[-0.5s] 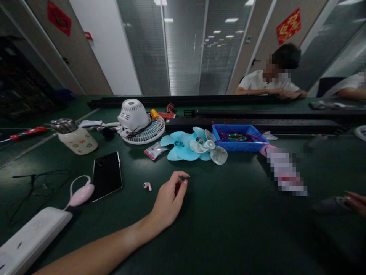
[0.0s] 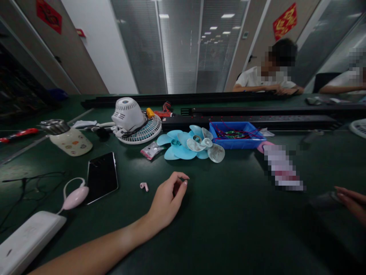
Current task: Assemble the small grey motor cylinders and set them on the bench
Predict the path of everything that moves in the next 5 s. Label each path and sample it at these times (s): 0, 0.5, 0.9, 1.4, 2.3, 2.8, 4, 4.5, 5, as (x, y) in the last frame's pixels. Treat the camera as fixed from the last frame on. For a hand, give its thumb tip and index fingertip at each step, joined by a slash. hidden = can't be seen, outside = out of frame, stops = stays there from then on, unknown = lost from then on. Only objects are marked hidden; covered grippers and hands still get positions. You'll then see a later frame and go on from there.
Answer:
small grey motor cylinder: hidden hidden (197, 182) (196, 183) hidden hidden hidden hidden (268, 175)
tiny dark metal ring: (184, 180) (186, 179) hidden hidden (189, 183) (189, 183) (178, 169) (177, 169) hidden
left hand: (148, 182)/(151, 179) (149, 183)/(151, 178) (155, 189)/(156, 176) (153, 174)/(156, 171) (145, 174)/(150, 170) (141, 170)/(144, 169) (141, 171)/(144, 170) (142, 171)/(144, 170) (149, 180)/(149, 172)

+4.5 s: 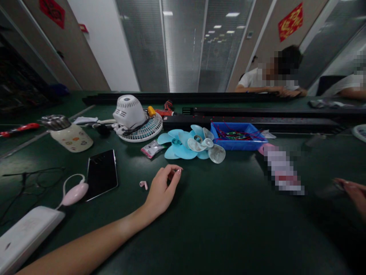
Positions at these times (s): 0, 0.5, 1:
small grey motor cylinder: hidden (270, 179) (192, 187)
left hand: (142, 171)/(145, 170) (149, 180)/(149, 172) (156, 189)/(159, 182)

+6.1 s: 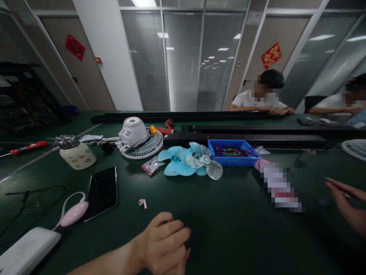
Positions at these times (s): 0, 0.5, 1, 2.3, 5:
small grey motor cylinder: (344, 202) (349, 203) (353, 203) (198, 217) hidden
left hand: (146, 248)/(142, 252) (152, 249)/(149, 250) (152, 244)/(150, 245) (150, 200)/(153, 195) (141, 198)/(144, 192)

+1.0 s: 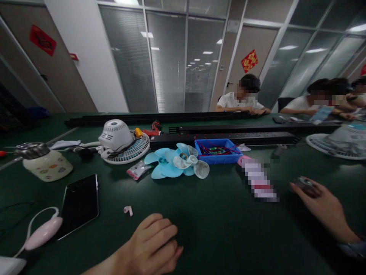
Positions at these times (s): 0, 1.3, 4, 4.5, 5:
small grey motor cylinder: (301, 185) (180, 213) hidden hidden (267, 179)
left hand: (138, 246)/(137, 247) (137, 201)/(140, 196) (129, 200)/(131, 194) stops
right hand: (257, 183)/(265, 181) (141, 231)/(140, 211) unknown

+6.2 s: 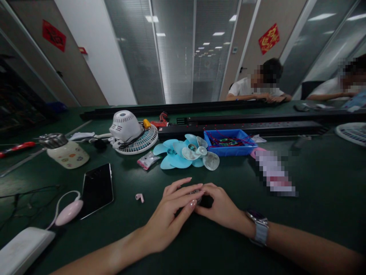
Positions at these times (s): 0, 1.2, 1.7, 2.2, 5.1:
small grey motor cylinder: (198, 196) (243, 168) (273, 172) (324, 180) hidden
left hand: (156, 204)/(170, 192) (145, 203)/(156, 192) (145, 204)/(156, 193) (146, 202)/(153, 184) (139, 189)/(129, 209)
right hand: (155, 208)/(154, 199) (207, 176)/(205, 163) unknown

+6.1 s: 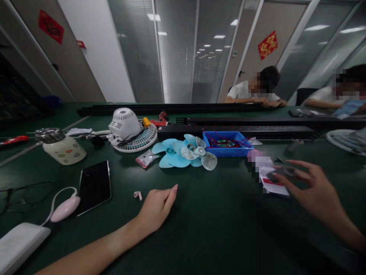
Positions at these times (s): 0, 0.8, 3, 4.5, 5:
small grey motor cylinder: hidden (201, 195) (328, 188) hidden hidden
tiny dark metal ring: hidden hidden (183, 193) (176, 183) (177, 184)
left hand: (140, 190)/(131, 208) (150, 208)/(161, 191) (140, 184)/(141, 175) (136, 181)/(137, 180) (137, 182)/(139, 181)

